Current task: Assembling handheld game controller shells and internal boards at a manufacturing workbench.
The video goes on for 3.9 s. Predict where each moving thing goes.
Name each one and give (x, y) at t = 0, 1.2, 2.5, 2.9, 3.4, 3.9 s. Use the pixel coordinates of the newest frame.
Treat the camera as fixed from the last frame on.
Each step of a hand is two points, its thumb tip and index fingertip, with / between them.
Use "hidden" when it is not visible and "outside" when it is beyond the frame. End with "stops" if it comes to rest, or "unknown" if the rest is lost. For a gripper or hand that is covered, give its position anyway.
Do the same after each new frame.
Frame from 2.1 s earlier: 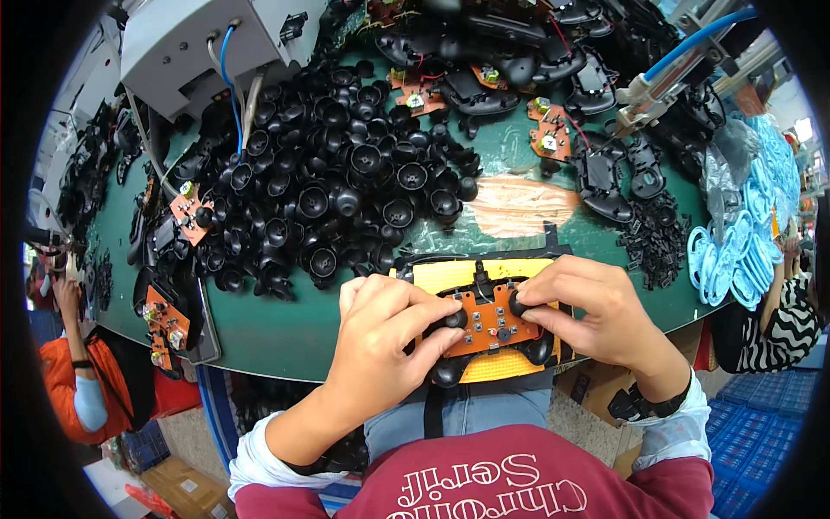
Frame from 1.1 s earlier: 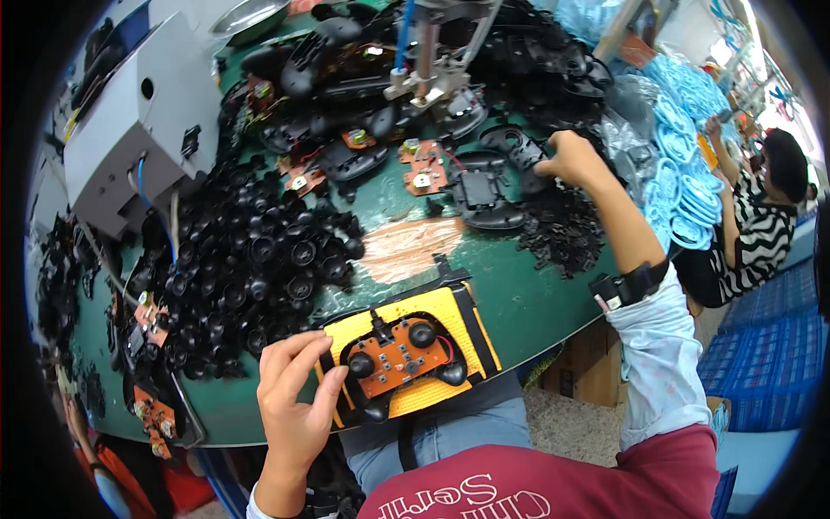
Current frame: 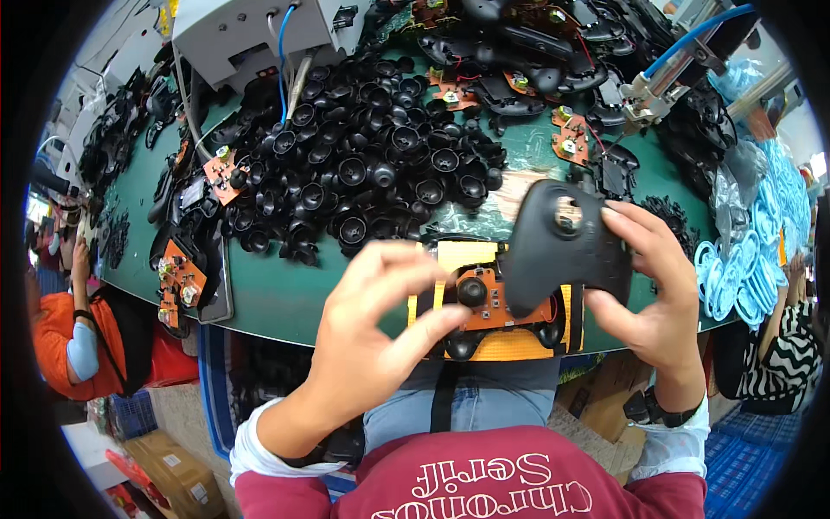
black controller bottom shell with orange circuit board: (503, 311) (500, 320) (504, 301) (508, 293) (516, 274) (496, 292)
black controller top shell: (565, 249) (500, 299) (511, 293) (517, 292) (516, 290) (496, 307)
black thumbstick cap: (472, 292) (472, 292) hidden (470, 329) (465, 306) hidden
left hand: (450, 313)/(447, 270) (474, 340)/(452, 259) (481, 295)/(476, 235) (489, 283)/(480, 241) (491, 328)/(464, 229) (458, 330)/(456, 285)
right hand: (590, 294)/(600, 214) (525, 349)/(522, 285) (559, 313)/(554, 238) (541, 320)/(545, 256) (542, 320)/(533, 252) (538, 320)/(544, 275)

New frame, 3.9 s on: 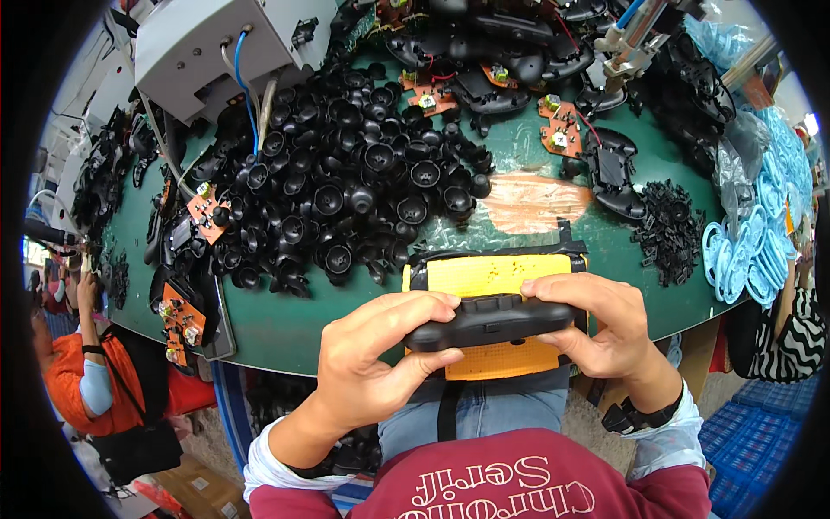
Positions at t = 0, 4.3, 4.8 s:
left hand: (455, 355)/(447, 314) (488, 374)/(496, 279) (485, 368)/(479, 289)

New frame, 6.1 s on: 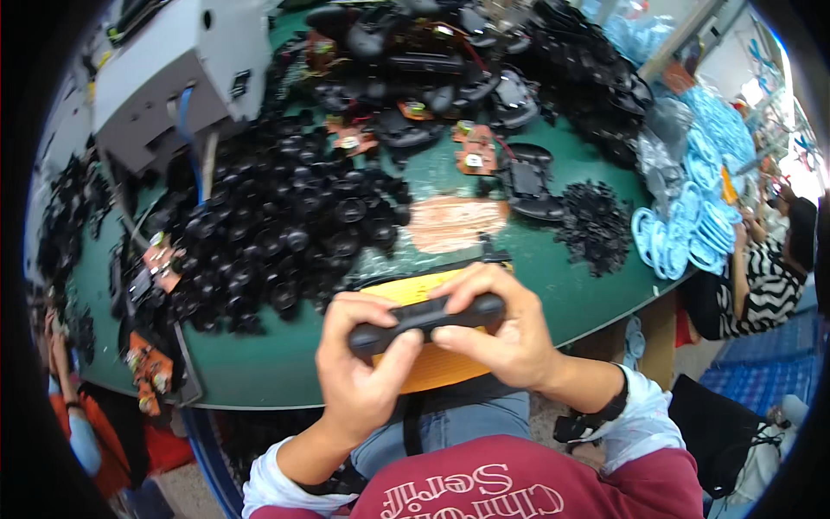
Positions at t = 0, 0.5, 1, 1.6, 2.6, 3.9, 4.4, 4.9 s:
black controller bottom shell: (530, 182) (525, 187) (625, 208) (459, 327) (483, 351) stops
orange circuit board: (475, 148) (475, 148) (438, 201) (392, 272) (445, 334) (434, 315) (446, 311) (457, 287)
left hand: (410, 342)/(381, 327) (374, 456)/(372, 405) (461, 382)/(463, 347) (399, 324)/(379, 268) (447, 355)/(439, 315) (445, 338)/(428, 299) (450, 340)/(435, 299) (439, 377)/(400, 281)
right hand: (439, 344)/(445, 313) (526, 163)/(532, 138) (624, 169)/(614, 144) (482, 317)/(483, 282) (551, 172)/(552, 165) (477, 334)/(480, 321) (473, 341)/(484, 313) (483, 273)/(473, 226)

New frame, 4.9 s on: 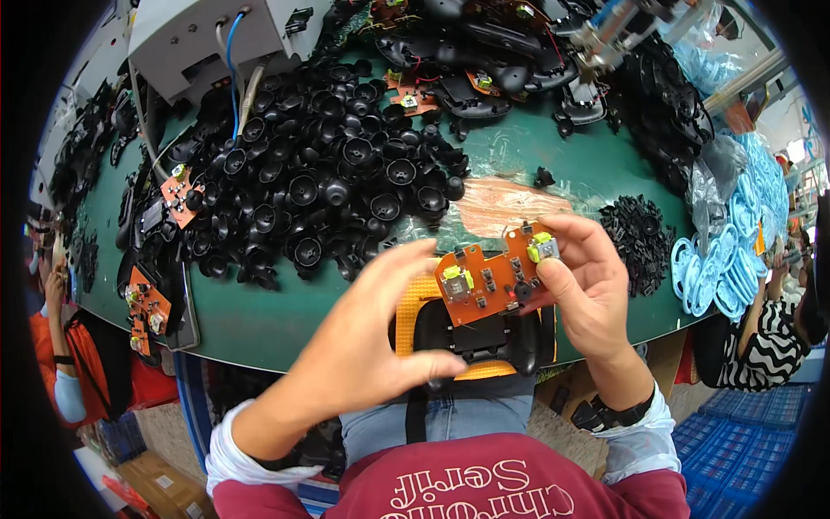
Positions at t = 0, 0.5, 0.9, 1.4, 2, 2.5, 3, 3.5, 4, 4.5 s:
black controller bottom shell: (477, 337) (482, 334) (480, 327) (476, 317) (486, 314) stops
orange circuit board: (498, 275) (517, 278) (510, 266) (486, 303) (485, 305) (483, 303) (480, 305) (489, 307) stops
black thumbstick cap: hidden hidden hidden hidden hidden hidden hidden hidden (544, 273) (528, 286)
left hand: (465, 370)/(445, 257) (466, 387)/(459, 357) (465, 382)/(454, 353) (465, 376)/(435, 334) (448, 375)/(450, 333) (445, 354)/(445, 329) (454, 370)/(461, 332) (391, 259)/(417, 232) (414, 224)/(415, 213) (420, 289)/(417, 258)
right hand: (539, 268)/(537, 214) (560, 271)/(557, 232) (551, 250)/(550, 217) (525, 301)/(530, 267) (518, 309)/(526, 279) (518, 307)/(525, 280) (514, 315)/(504, 295) (478, 197)/(472, 180) (556, 289)/(558, 272) (538, 309)/(535, 293)

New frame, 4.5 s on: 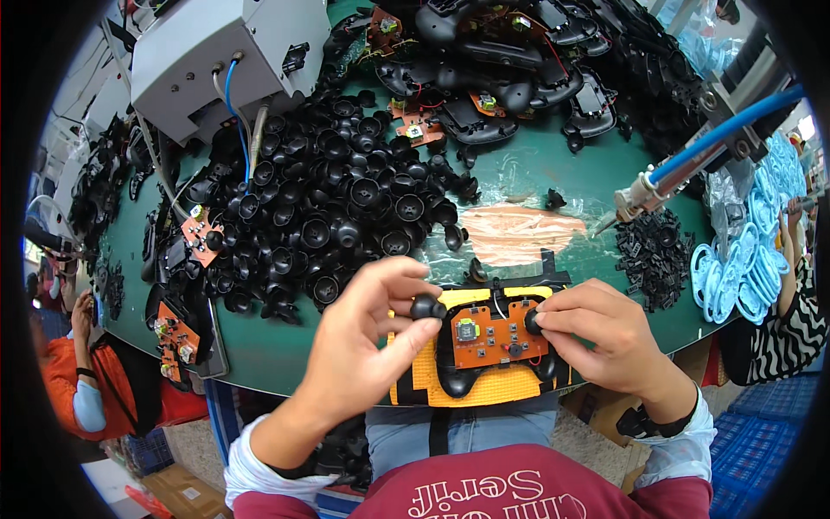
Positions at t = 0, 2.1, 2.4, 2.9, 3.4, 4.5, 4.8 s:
black controller bottom shell: (498, 340) (498, 340) (498, 340) (498, 340) (498, 340) (495, 365) (499, 387)
black thumbstick cap: (534, 320) hidden (520, 330) (520, 330) hidden hidden hidden
black thumbstick cap: (427, 309) (450, 334) (451, 334) (452, 336) hidden hidden hidden
black controller top shell: hidden hidden hidden (648, 248) (498, 321) (499, 384) (498, 404)
left hand: (432, 324)/(428, 294) (460, 383)/(463, 336) (442, 384)/(457, 314) (457, 371)/(422, 246) (423, 335)/(412, 259) (473, 411)/(458, 348) (485, 413)/(482, 381)
right hand: (550, 336)/(546, 322) (535, 340)/(539, 324) (640, 210)/(645, 185) (696, 244)/(678, 205) (541, 355)/(553, 283) (511, 393)/(520, 340) (505, 408)/(517, 373)

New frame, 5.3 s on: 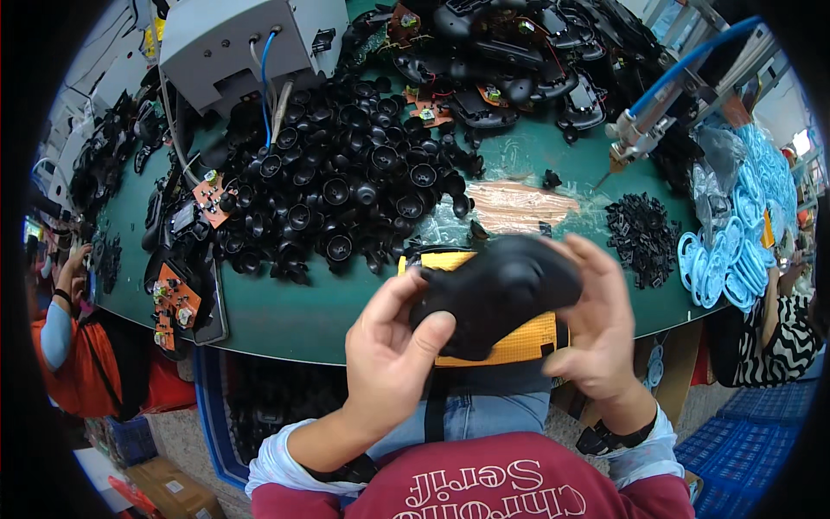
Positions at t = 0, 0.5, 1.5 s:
pneumatic screwdriver with blue hose: (668, 97) (668, 97) (723, 159)
black controller bottom shell: (499, 304) (487, 317) (505, 297)
black controller top shell: (499, 293) (487, 333) (507, 312)
left hand: (467, 329)/(446, 273) (447, 352)/(448, 310) (477, 331)/(530, 300)
right hand: (516, 367)/(548, 256) (516, 342)/(520, 302) unknown

